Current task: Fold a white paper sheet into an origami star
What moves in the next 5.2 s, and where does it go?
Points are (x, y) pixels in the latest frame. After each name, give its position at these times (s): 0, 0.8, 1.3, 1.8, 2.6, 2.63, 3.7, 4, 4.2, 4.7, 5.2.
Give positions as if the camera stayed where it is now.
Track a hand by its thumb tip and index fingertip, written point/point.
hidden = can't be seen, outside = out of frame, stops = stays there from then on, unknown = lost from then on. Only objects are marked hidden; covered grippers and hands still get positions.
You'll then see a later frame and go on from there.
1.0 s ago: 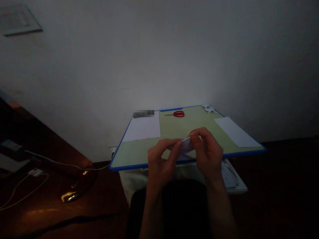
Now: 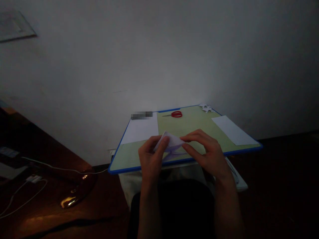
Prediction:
folded white origami paper: (171, 145) (173, 149) (173, 157) (174, 158) (172, 161) (172, 162) (177, 153) (178, 153) (177, 153) (176, 151) (175, 151)
left hand: (168, 138)/(168, 138) (173, 141)/(172, 142) (176, 149)/(176, 149) (176, 148)/(175, 149) (175, 150)/(175, 148) (175, 150)/(175, 148) (177, 142)/(175, 144) (177, 143)/(175, 138) (175, 142)/(173, 139) (174, 141)/(171, 139) (173, 141)/(171, 140)
right hand: (183, 145)/(180, 141) (183, 152)/(175, 149) (179, 155)/(178, 155) (178, 157)/(176, 158) (178, 164)/(175, 162) (178, 164)/(175, 163) (177, 143)/(178, 141) (177, 143)/(178, 142) (177, 144)/(176, 143) (177, 149)/(173, 138) (175, 146)/(172, 138)

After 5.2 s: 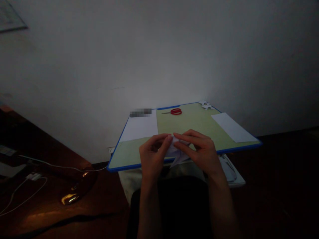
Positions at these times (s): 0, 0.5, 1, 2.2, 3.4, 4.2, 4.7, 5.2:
left hand: (172, 138)/(171, 137) (171, 138)/(171, 138) (170, 137)/(171, 137) (167, 136)/(167, 136) (171, 140)/(171, 141) (177, 145)/(179, 147) (172, 142)/(172, 143) (171, 139)/(171, 142)
right hand: (175, 143)/(172, 135) (176, 142)/(175, 139) (176, 141)/(175, 136) (176, 142)/(174, 135) (179, 141)/(179, 143) (181, 146)/(182, 147) (177, 145)/(177, 143) (174, 145)/(174, 142)

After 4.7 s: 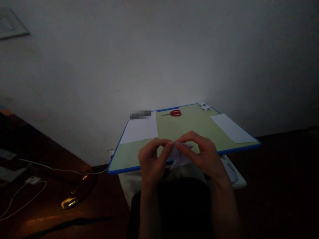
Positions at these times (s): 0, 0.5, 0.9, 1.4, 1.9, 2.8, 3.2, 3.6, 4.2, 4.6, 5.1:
folded white origami paper: (178, 153) (177, 153) (178, 152) (177, 151) (175, 149) (182, 142) (175, 141) (169, 139) (170, 138) (169, 137) (172, 144)
left hand: (172, 144)/(172, 145) (171, 141)/(171, 144) (177, 142)/(176, 142) (175, 141)/(175, 143) (179, 144)/(176, 148) (180, 157)/(176, 139) (177, 142)/(172, 142) (171, 137)/(161, 133) (173, 138)/(169, 136) (171, 135)/(166, 131) (174, 142)/(169, 138)
right hand: (177, 147)/(177, 145) (174, 147)/(174, 144) (175, 144)/(178, 148) (179, 141)/(178, 146) (176, 143)/(175, 138) (190, 129)/(188, 130) (182, 131)/(183, 132) (175, 144)/(174, 137) (180, 136)/(179, 131) (180, 139)/(176, 135) (184, 149)/(177, 146)

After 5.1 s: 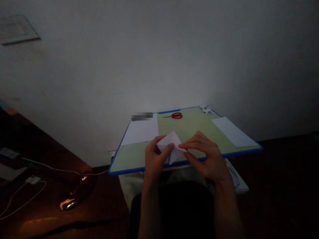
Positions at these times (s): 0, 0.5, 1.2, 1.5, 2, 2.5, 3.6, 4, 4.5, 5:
left hand: (175, 145)/(170, 140) (177, 150)/(172, 147) (179, 149)/(175, 144) (178, 144)/(171, 140) (174, 140)/(173, 137) (175, 145)/(175, 145) (173, 148)/(176, 149) (173, 148)/(176, 148) (171, 146)/(174, 150) (171, 145)/(172, 149)
right hand: (185, 151)/(178, 148) (183, 151)/(179, 153) (180, 147)/(179, 145) (180, 139)/(179, 138) (177, 140)/(178, 138) (179, 145)/(177, 142) (179, 152)/(177, 145) (178, 150)/(178, 144) (177, 150)/(177, 148) (180, 145)/(176, 147)

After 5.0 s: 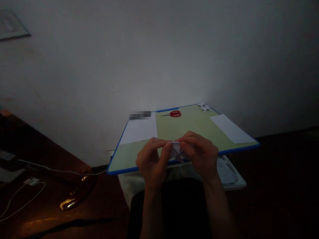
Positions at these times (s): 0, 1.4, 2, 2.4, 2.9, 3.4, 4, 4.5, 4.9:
left hand: (170, 143)/(172, 147) (171, 144)/(172, 148) (171, 145)/(173, 147) (170, 145)/(172, 147) (173, 147)/(175, 147) (173, 148)/(174, 150) (171, 143)/(171, 144) (180, 146)/(178, 151) (179, 151)/(175, 152)
right hand: (179, 143)/(175, 145) (180, 144)/(178, 149) (179, 146)/(179, 148) (179, 145)/(176, 146) (179, 148)/(182, 148) (179, 150)/(181, 151) (173, 148)/(176, 143) (177, 144)/(176, 142) (180, 137)/(180, 138)

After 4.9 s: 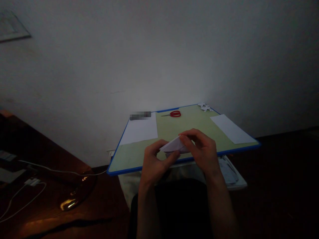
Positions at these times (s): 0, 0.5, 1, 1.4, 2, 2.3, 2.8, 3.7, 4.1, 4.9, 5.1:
folded white origami paper: (175, 145) (170, 139) (168, 135) (171, 139) (169, 137) (169, 137) (168, 136) (161, 135) (171, 143) (173, 148) (174, 148)
left hand: (180, 152)/(175, 152) (161, 139)/(157, 128) (174, 140)/(170, 136) (176, 142)/(175, 141) (172, 138)/(171, 140) (172, 138)/(171, 140) (172, 137)/(169, 137) (167, 136)/(160, 132) (166, 147)/(163, 137) (177, 146)/(176, 146) (175, 145)/(175, 144)
right hand: (181, 138)/(180, 138) (181, 137)/(183, 134) (177, 137)/(181, 138) (180, 137)/(181, 131) (178, 141)/(172, 141) (180, 142)/(173, 142) (176, 142)/(172, 137) (174, 135)/(177, 132) (179, 143)/(180, 136) (178, 148)/(178, 142) (178, 146)/(178, 141)

